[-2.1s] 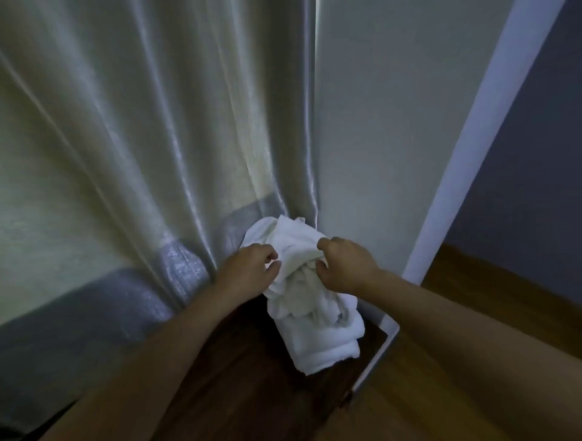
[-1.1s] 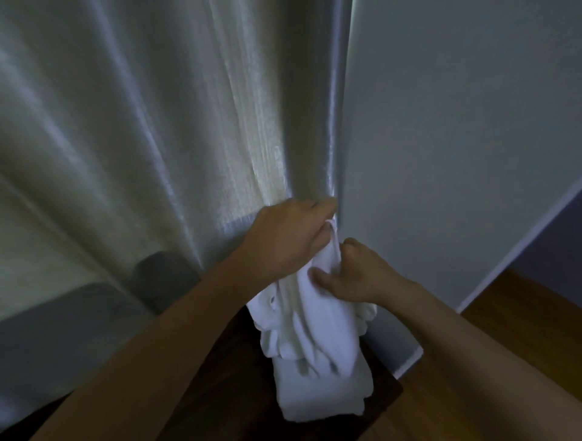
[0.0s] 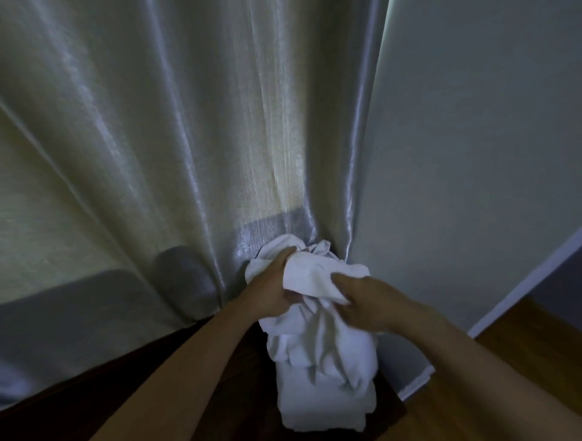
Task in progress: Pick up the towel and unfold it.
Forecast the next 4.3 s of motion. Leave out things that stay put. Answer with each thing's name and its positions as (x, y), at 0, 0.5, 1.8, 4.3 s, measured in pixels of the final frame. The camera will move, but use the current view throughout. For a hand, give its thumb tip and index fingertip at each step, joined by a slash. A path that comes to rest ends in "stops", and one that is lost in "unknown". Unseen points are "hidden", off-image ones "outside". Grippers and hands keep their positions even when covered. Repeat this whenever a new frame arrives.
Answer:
white hand towel: (323, 296) (326, 271) (332, 240) (39, 130)
left hand: (296, 291)/(292, 254) (320, 216)/(323, 213) (362, 333)/(295, 266) (147, 188)/(213, 247)
right hand: (331, 302)/(329, 286) (320, 311)/(313, 297) (346, 226)/(353, 233) outside

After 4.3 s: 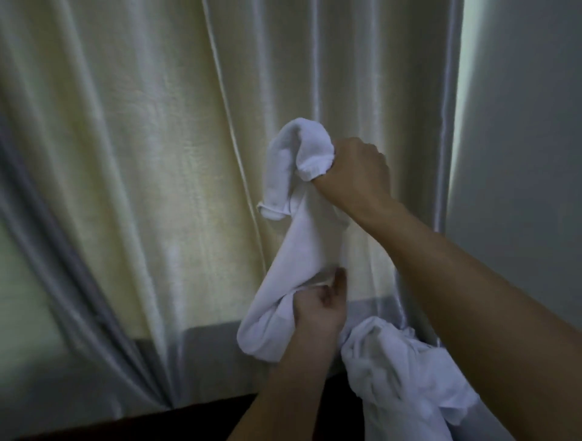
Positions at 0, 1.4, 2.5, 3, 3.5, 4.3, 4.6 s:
white hand towel: (296, 241) (138, 317) (182, 320) (172, 298) (159, 349) (158, 331) (139, 364)
left hand: (317, 265)/(342, 300) (110, 258)/(112, 236) (92, 226)/(93, 243) (77, 217)/(82, 227) (53, 290)/(55, 301) (36, 236)/(47, 244) outside/(8, 314)
right hand: (311, 159)/(326, 170) (198, 241)/(211, 234) (244, 208)/(247, 218) (249, 198)/(245, 204) (251, 259)/(252, 266) (243, 201)/(235, 214) (245, 255)/(246, 266)

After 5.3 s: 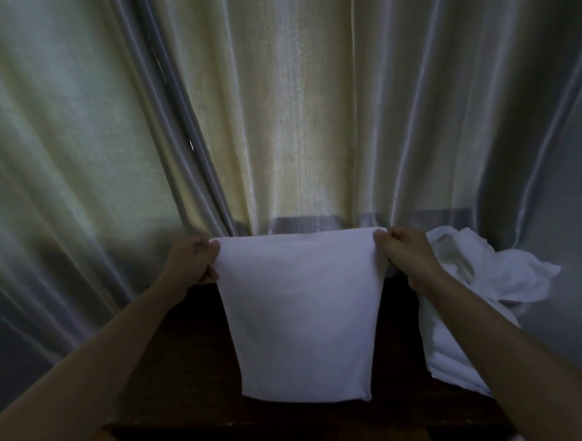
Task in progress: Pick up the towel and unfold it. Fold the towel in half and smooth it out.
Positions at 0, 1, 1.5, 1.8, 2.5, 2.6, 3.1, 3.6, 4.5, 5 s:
white hand towel: (303, 314) (300, 364) (304, 371) (303, 368) (304, 370) (304, 369) (302, 353) (299, 282) (302, 249) (303, 246)
left hand: (215, 243)/(214, 258) (266, 323)/(266, 330) (270, 324)/(270, 330) (267, 324)/(270, 327) (265, 320)/(264, 324) (264, 320)/(263, 323) (259, 313)/(259, 311) (236, 270)/(235, 268) (224, 219)/(227, 219) (235, 212)/(244, 210)
right hand: (378, 231)/(382, 251) (345, 330)/(342, 335) (347, 329)/(346, 338) (348, 331)/(346, 338) (352, 332)/(350, 335) (351, 331)/(351, 333) (347, 314)/(348, 315) (356, 258)/(356, 258) (367, 204)/(365, 203) (368, 211)/(368, 203)

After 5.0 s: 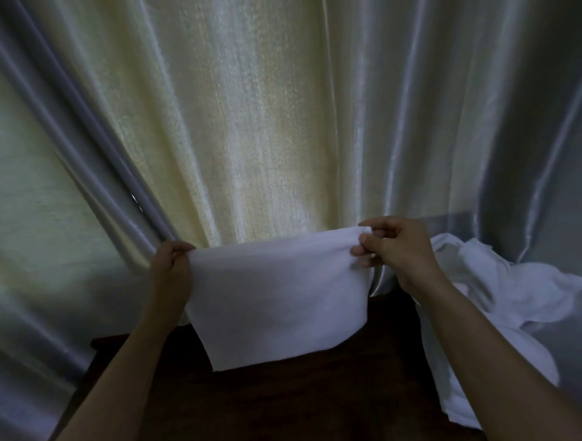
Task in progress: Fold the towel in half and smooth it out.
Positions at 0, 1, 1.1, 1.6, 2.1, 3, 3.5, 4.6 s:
white hand towel: (280, 296) (279, 286) (275, 279) (247, 278) (243, 273) (220, 290) (250, 313) (270, 296)
left hand: (181, 257)/(195, 252) (283, 234)/(289, 233) (276, 227)/(283, 225) (228, 212)/(239, 207) (223, 211)/(234, 208) (217, 226)/(222, 222) (251, 243)/(247, 248) (188, 265)/(186, 262)
right hand: (362, 238)/(361, 229) (324, 248)/(321, 259) (317, 266)/(317, 283) (306, 319)/(319, 329) (278, 342)/(252, 334) (305, 278)/(300, 287) (250, 243)/(250, 242) (347, 227)/(346, 236)

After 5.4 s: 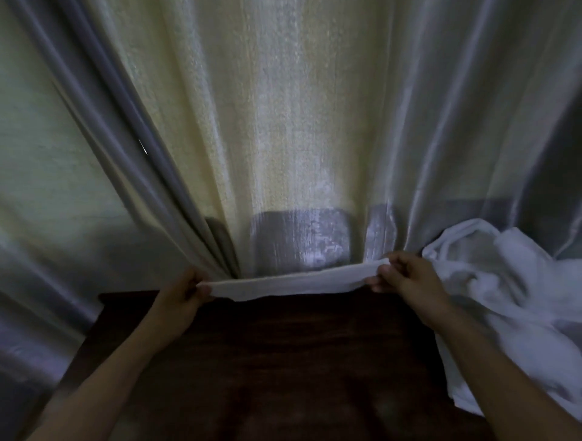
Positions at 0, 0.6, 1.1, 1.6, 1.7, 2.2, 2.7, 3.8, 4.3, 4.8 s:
white hand towel: (296, 284) (296, 369) (303, 371) (301, 382) (303, 382) (308, 382) (271, 376) (193, 355) (192, 357) (209, 347)
left hand: (204, 289)/(204, 290) (212, 419)/(216, 420) (234, 327)/(230, 323) (246, 331)/(239, 321) (275, 345)/(273, 328) (288, 363)/(272, 331) (241, 363)/(226, 329) (136, 330)/(121, 304) (137, 332)/(121, 303) (152, 295)/(143, 295)
right hand: (382, 267)/(379, 268) (385, 395)/(381, 397) (351, 321)/(354, 324) (339, 330)/(342, 319) (310, 349)/(312, 330) (323, 359)/(328, 328) (276, 365)/(282, 331) (166, 340)/(183, 313) (165, 336)/(186, 309) (175, 300)/(189, 293)

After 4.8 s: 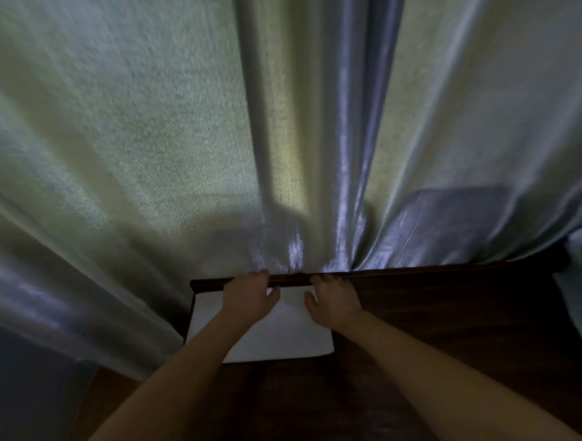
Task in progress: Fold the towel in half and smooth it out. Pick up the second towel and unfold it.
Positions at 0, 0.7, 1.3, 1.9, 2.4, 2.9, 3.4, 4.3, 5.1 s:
left hand: (279, 285)/(265, 286) (538, 252)/(511, 255) outside outside outside outside outside outside outside
right hand: (306, 292)/(313, 282) outside outside outside outside outside outside outside outside

